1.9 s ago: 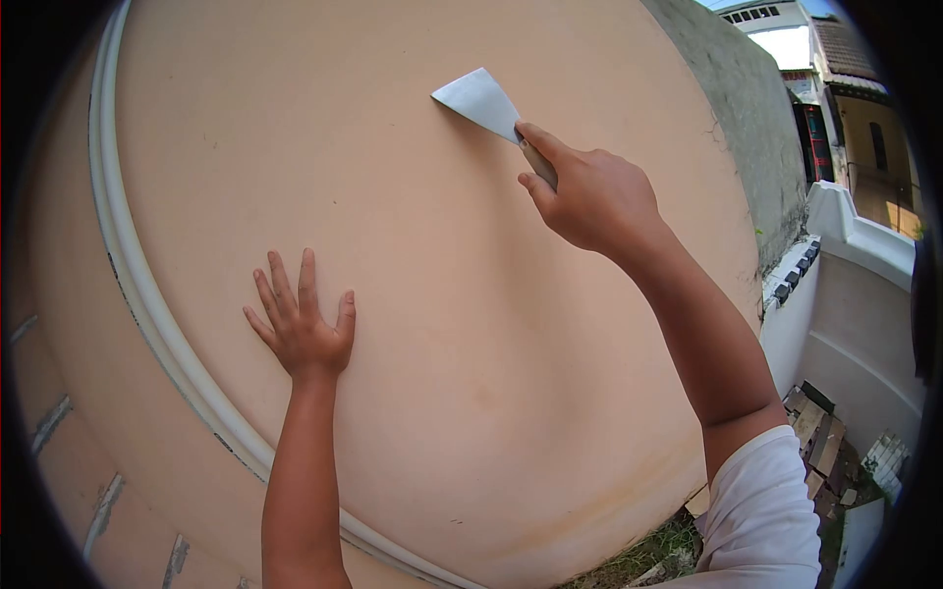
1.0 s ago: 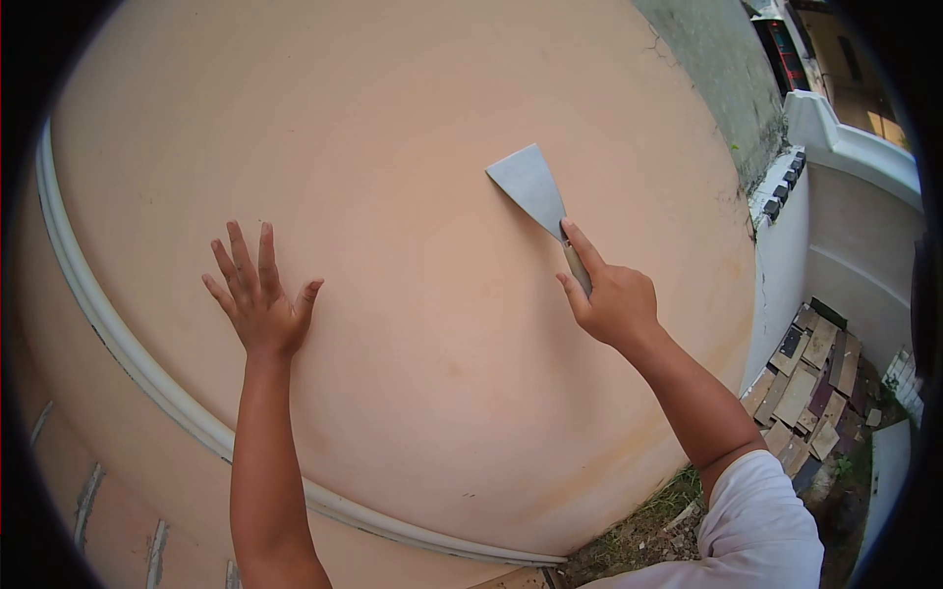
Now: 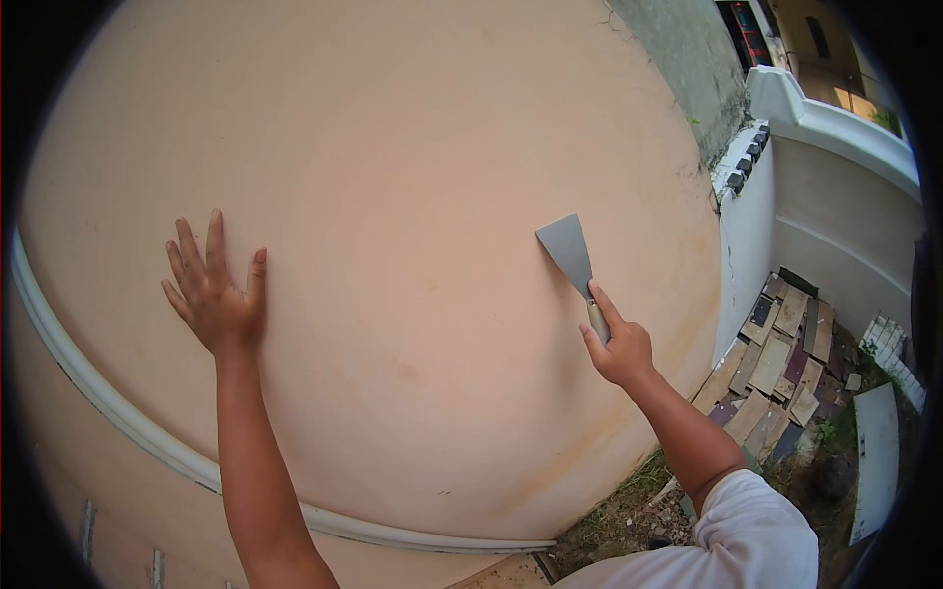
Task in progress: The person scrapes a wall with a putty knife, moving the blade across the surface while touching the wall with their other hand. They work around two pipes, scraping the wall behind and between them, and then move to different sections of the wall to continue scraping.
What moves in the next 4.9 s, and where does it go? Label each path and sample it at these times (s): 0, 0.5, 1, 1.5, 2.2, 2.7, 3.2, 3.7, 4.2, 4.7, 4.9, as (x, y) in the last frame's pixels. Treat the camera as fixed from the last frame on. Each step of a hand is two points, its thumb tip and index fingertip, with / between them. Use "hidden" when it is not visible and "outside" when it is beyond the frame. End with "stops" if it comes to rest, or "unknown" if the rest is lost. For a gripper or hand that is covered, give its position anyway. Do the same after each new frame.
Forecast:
metal putty knife with pale handle: (578, 271) (591, 333) (603, 315) (570, 354) (633, 331) (585, 415) (542, 457) (488, 489) (543, 469) (469, 496) (466, 495)
right hand: (587, 328)/(596, 282) (595, 372)/(608, 332) (583, 346)/(617, 323) (549, 398)/(583, 356) (596, 356)/(623, 351) (549, 436)/(581, 425) (516, 472)/(537, 466) (469, 493)/(482, 485) (538, 465)/(533, 477) (465, 492)/(458, 503) (456, 488)/(448, 502)

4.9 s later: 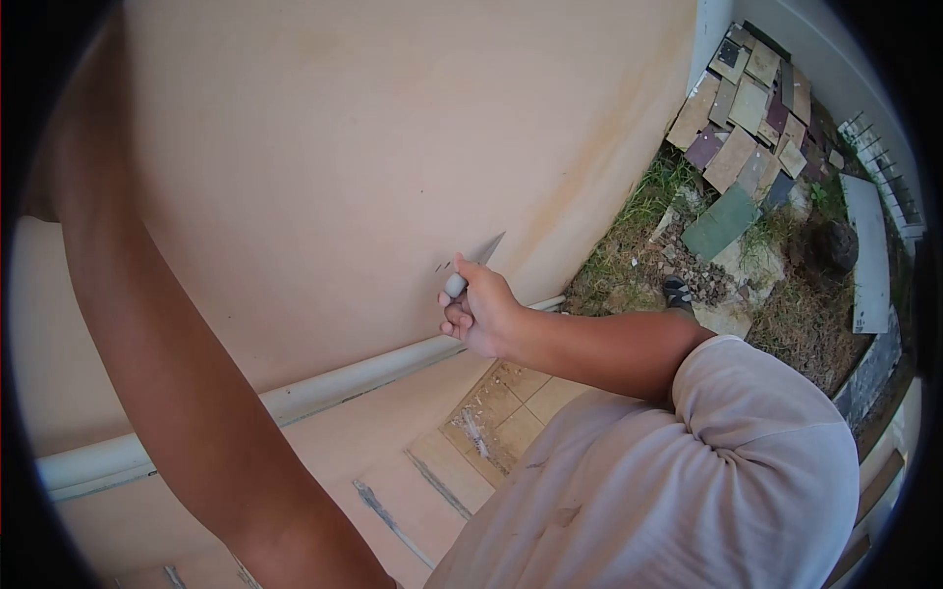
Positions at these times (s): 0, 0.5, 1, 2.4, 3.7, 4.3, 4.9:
metal putty knife with pale handle: (476, 261) (550, 233) (566, 231) (562, 232) (602, 168) (616, 112) (613, 164)
right hand: (458, 256)/(455, 282) (550, 235)/(546, 252) (566, 229)/(563, 243) (541, 260)/(562, 243) (601, 189)/(609, 184) (618, 150)/(623, 143) (618, 190)/(622, 182)

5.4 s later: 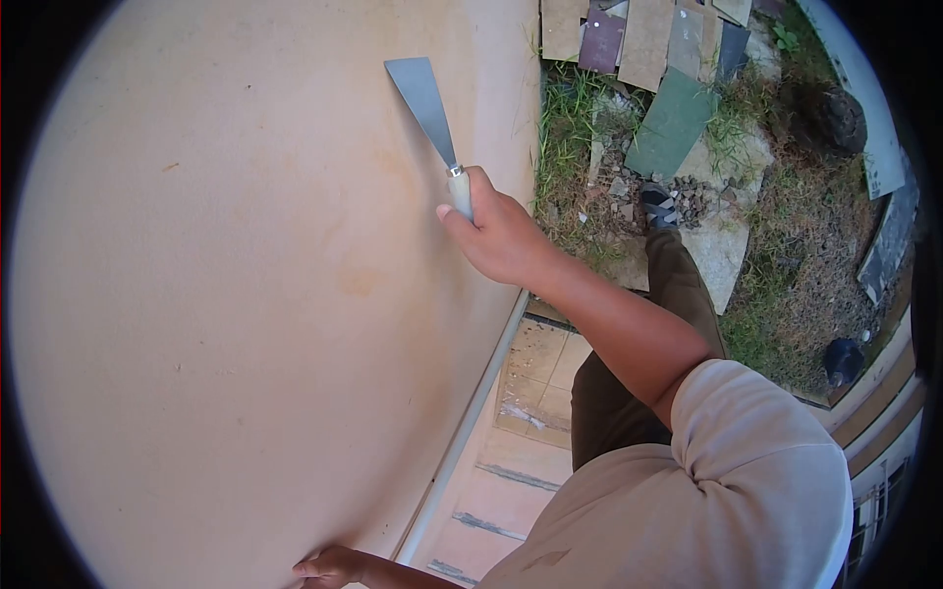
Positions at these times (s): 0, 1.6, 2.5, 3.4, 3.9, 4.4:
metal putty knife with pale handle: (438, 135) hidden hidden (460, 145) (433, 135) (351, 240)

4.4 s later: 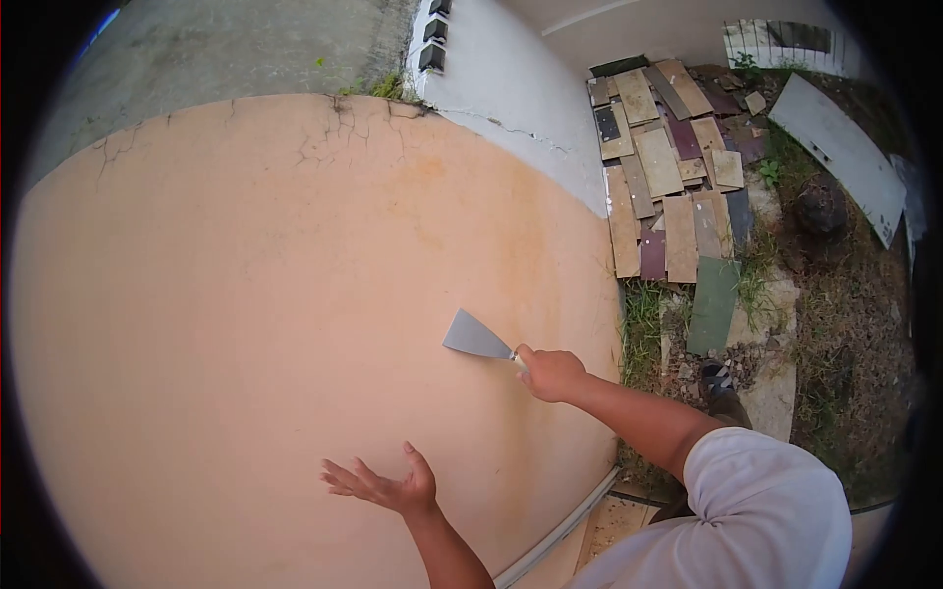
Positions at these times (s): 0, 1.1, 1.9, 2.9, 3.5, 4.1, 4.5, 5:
metal putty knife with pale handle: (489, 345) (215, 528) (205, 549) (385, 527) (388, 506) (365, 502) (440, 540) (442, 488)
left hand: (402, 446)/(354, 455) (349, 566)/(316, 575) outside outside outside outside (333, 570)/(308, 573) (341, 542)/(315, 545)
right hand: (521, 374)/(526, 359) (271, 552)/(274, 537) (239, 567)/(243, 553) (399, 544)/(412, 530) (394, 519)/(416, 528) (383, 520)/(406, 529) (454, 555)/(472, 559) (442, 515)/(453, 513)

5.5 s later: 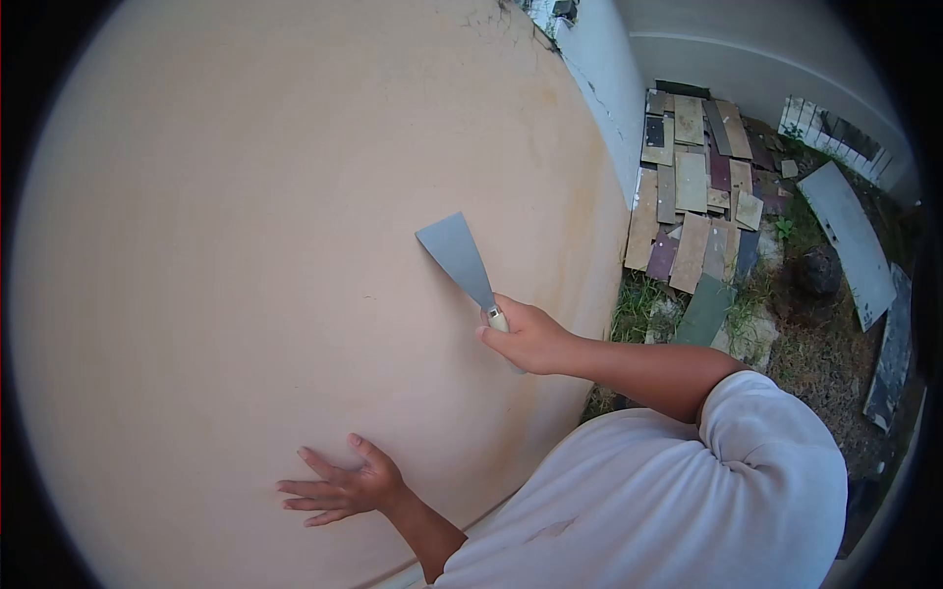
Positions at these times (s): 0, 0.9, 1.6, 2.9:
metal putty knife with pale handle: (473, 280) (473, 134) outside (378, 20)
right hand: (483, 335)/(490, 329) (502, 177)/(505, 158) outside/(377, 10) (405, 47)/(401, 4)

